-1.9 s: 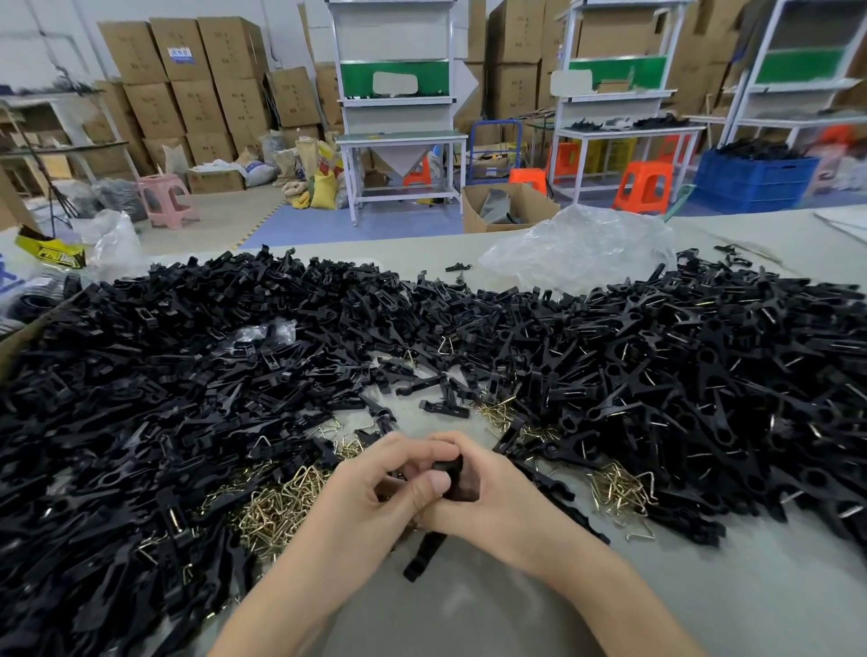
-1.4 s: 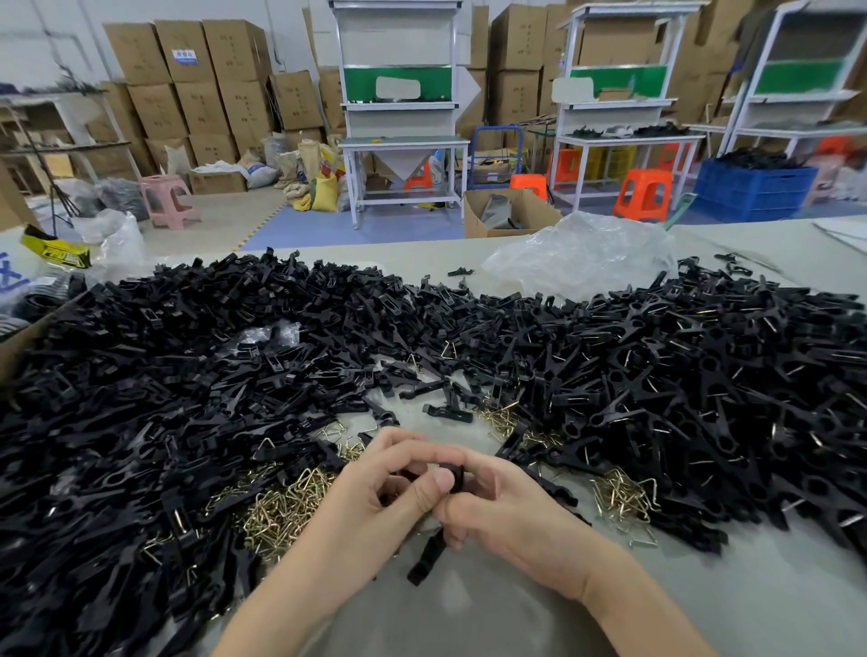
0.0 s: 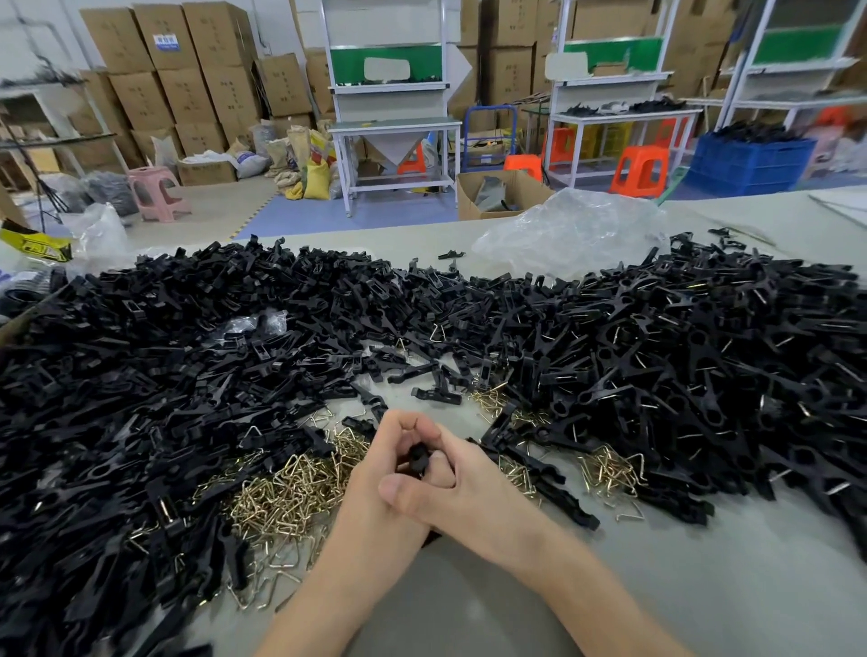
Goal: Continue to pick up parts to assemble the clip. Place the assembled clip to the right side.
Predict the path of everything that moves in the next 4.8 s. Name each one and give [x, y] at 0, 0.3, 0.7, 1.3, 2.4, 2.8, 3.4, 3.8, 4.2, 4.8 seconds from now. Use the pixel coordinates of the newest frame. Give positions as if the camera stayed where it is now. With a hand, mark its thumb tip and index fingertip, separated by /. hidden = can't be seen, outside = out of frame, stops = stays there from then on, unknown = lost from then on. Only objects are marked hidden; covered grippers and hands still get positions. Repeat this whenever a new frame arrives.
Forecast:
black plastic clip half: hidden hidden hidden hidden [358, 451] [378, 448] [330, 431] [335, 429] [373, 402] [347, 411]
black plastic clip half: hidden hidden hidden hidden hidden [449, 452] [442, 439] [429, 401] [416, 413] [410, 429]
left hand: [438, 459]/[441, 440] [445, 461]/[452, 410] [457, 456]/[460, 422] [433, 444]/[439, 404] [392, 449]/[349, 416] [394, 447]/[385, 447] [354, 403]/[361, 400] [341, 395]/[363, 426] [387, 415]/[389, 390] [352, 403]/[369, 381]
right hand: [383, 479]/[385, 453] [381, 476]/[385, 461] [382, 473]/[387, 461] [374, 475]/[380, 446] [434, 440]/[422, 402] [420, 457]/[421, 450] [423, 435]/[422, 410] [415, 416]/[422, 375] [409, 415]/[400, 382] [409, 420]/[406, 408]

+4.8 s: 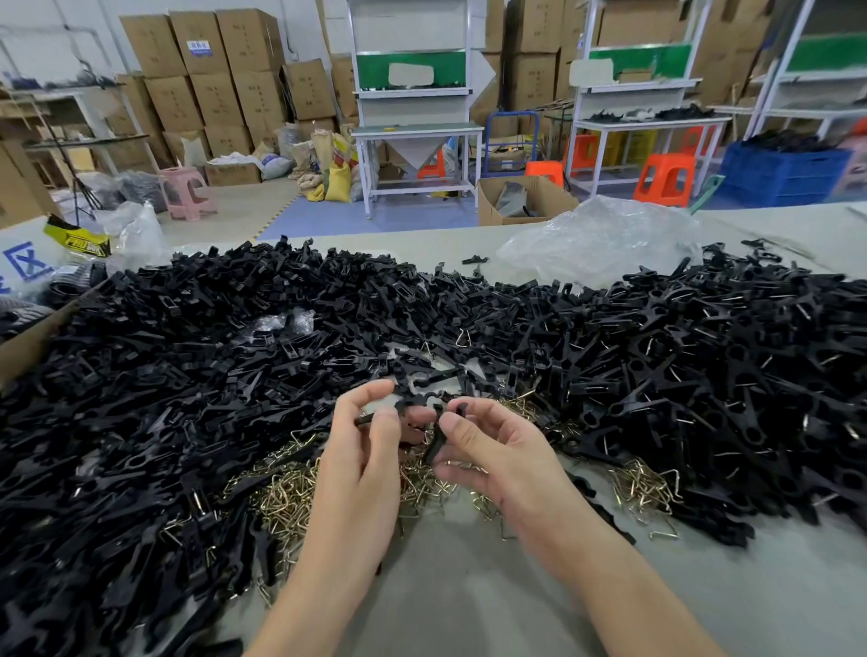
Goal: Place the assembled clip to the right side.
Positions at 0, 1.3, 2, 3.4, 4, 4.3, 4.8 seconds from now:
black plastic clip half: [381, 413] [426, 412] [432, 419] [489, 401] [479, 403] [470, 409] [452, 401]
black plastic clip half: [442, 433] [442, 433] [443, 432] [483, 406] [472, 414] [462, 418] [454, 416]
brass wire spring: hidden hidden hidden hidden [408, 422] [407, 410] [419, 408]
left hand: [385, 405]/[402, 384] [420, 423]/[440, 404] [429, 423]/[448, 406] [441, 469]/[427, 432] [403, 419]/[408, 424] [396, 409]/[403, 418] [403, 411]/[420, 411]
right hand: [442, 424]/[437, 412] [446, 420]/[443, 415] [446, 419]/[438, 413] [497, 391]/[492, 388] [486, 396]/[480, 388] [475, 400]/[469, 393] [474, 410]/[465, 394]

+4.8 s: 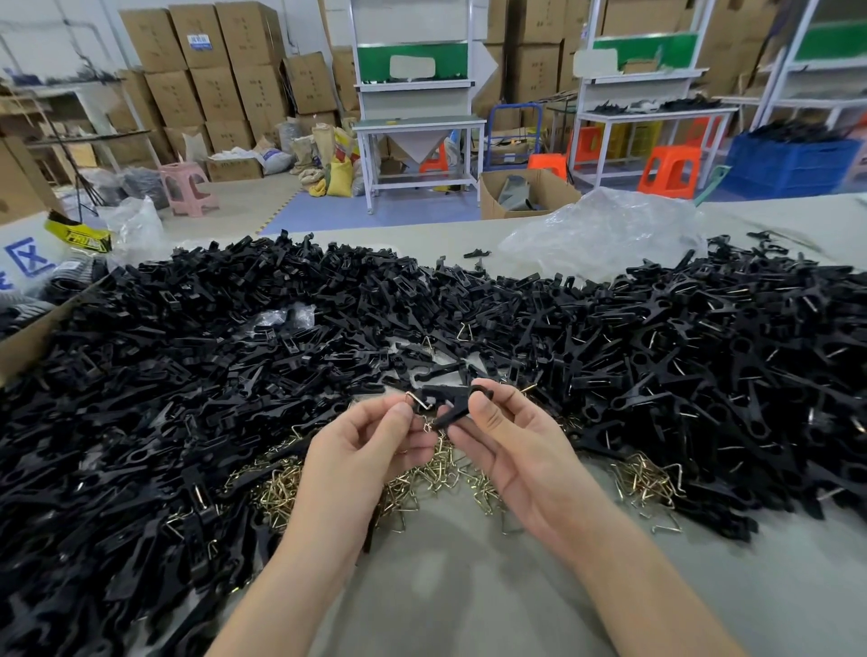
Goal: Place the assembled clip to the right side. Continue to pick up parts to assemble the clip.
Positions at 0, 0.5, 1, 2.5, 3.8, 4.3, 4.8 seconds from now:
black plastic clip half: [451, 396] [437, 403] [428, 407] [406, 445] [500, 351] hidden hidden
black plastic clip half: [454, 410] [437, 418] [432, 421] [410, 451] [498, 358] hidden hidden
left hand: [402, 406]/[419, 405] [409, 408]/[420, 419] [412, 410]/[422, 421] [457, 430]/[461, 476] [469, 445]/[481, 424] [379, 433]/[354, 407] [398, 461]/[397, 444]
right hand: [473, 404]/[464, 388] [451, 416]/[461, 393] [436, 434]/[452, 407] [406, 479]/[386, 423] [482, 371]/[468, 358] [448, 410]/[440, 372] [437, 438]/[440, 441]

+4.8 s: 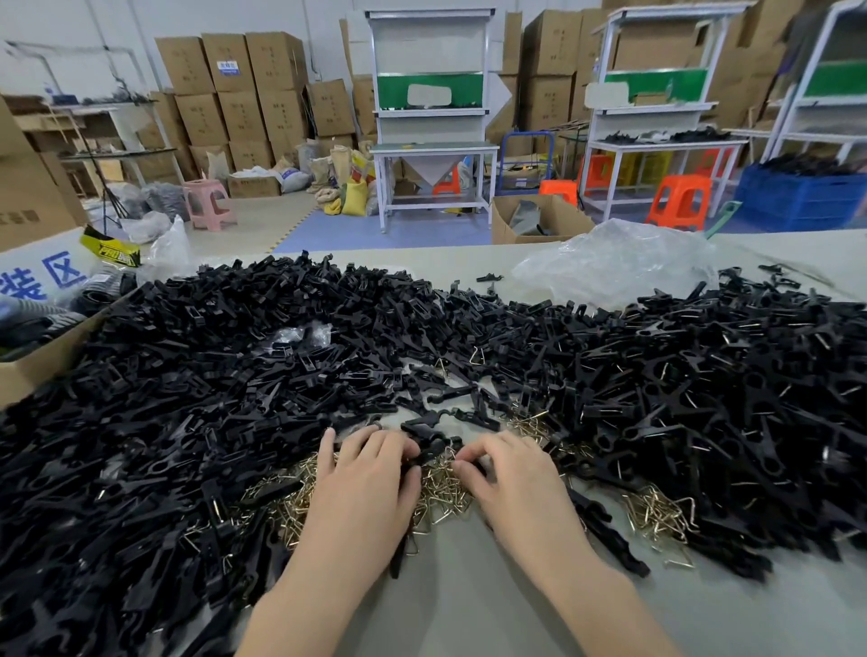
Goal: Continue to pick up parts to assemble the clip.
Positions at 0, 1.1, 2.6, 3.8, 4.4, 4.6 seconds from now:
black plastic clip half: [413, 458] [454, 423] [493, 409] [478, 416] stops
black plastic clip half: [481, 465] [474, 429] [502, 415] [482, 425] stops
left hand: [411, 482]/[411, 465] [439, 445]/[449, 436] [454, 453]/[451, 433] [429, 436]/[439, 440] [432, 439]/[450, 430] [446, 446]/[455, 443]
right hand: [450, 461]/[453, 465] [459, 446]/[468, 394] [473, 428]/[462, 423] [453, 451]/[453, 428] stops

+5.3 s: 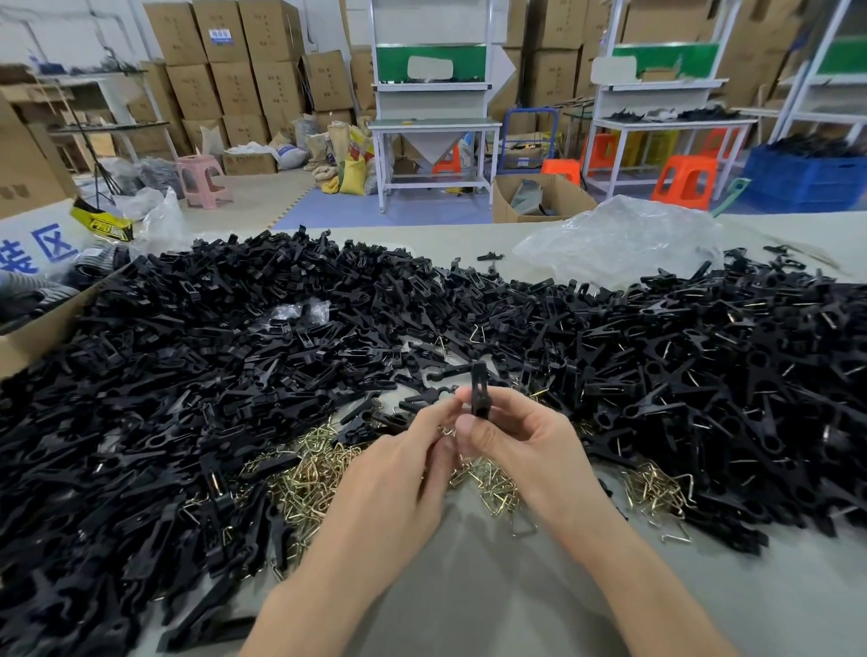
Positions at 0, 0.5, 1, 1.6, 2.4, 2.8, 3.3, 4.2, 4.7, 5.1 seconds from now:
black plastic clip half: [480, 390] [464, 402] [457, 412] [455, 417] [448, 427] [428, 434] [420, 443] [418, 440] [447, 414] hidden
black plastic clip half: [482, 397] [467, 409] [455, 430] [457, 434] [448, 439] [436, 441] hidden hidden [451, 418] hidden
brass wire spring: [448, 431] [439, 420] [430, 410] [439, 420] hidden hidden hidden hidden [457, 415] hidden
left hand: [459, 442]/[473, 390] [437, 419]/[457, 400] [418, 408]/[424, 419] [427, 403]/[432, 424] [441, 425]/[452, 432] [456, 444]/[472, 444] [476, 445]/[471, 454] [461, 432]/[474, 451] [470, 429]/[461, 400] [363, 486]/[374, 459]
right hand: [461, 428]/[456, 398] [438, 435]/[439, 396] [445, 441]/[440, 401] [445, 448]/[447, 418] [444, 450]/[439, 417] [439, 462]/[414, 432] [433, 461]/[439, 372] [421, 483]/[413, 415] [439, 450]/[442, 403] [512, 343]/[494, 340]

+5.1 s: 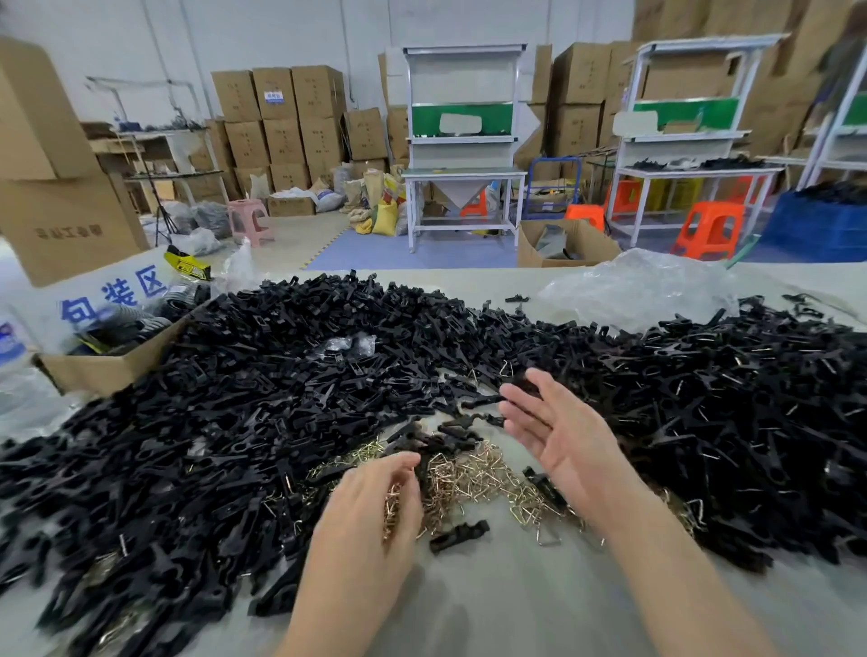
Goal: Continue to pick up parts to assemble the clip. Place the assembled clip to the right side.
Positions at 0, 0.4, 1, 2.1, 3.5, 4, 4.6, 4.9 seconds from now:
black plastic clip half: hidden hidden hidden hidden [439, 417] [461, 417] [462, 416] [470, 422]
left hand: [417, 485]/[425, 464] [365, 505]/[341, 472] [348, 433]/[349, 427] [363, 417]/[357, 386] [450, 422]/[455, 389] [474, 432]/[472, 403] [470, 425]/[478, 411] [473, 427]/[485, 412]
right hand: [538, 375]/[522, 373] [457, 473]/[442, 440] [469, 467]/[452, 440] [477, 458]/[461, 439] [495, 439]/[487, 417] [495, 434]/[488, 408] [483, 437]/[477, 404] [483, 435]/[478, 404]

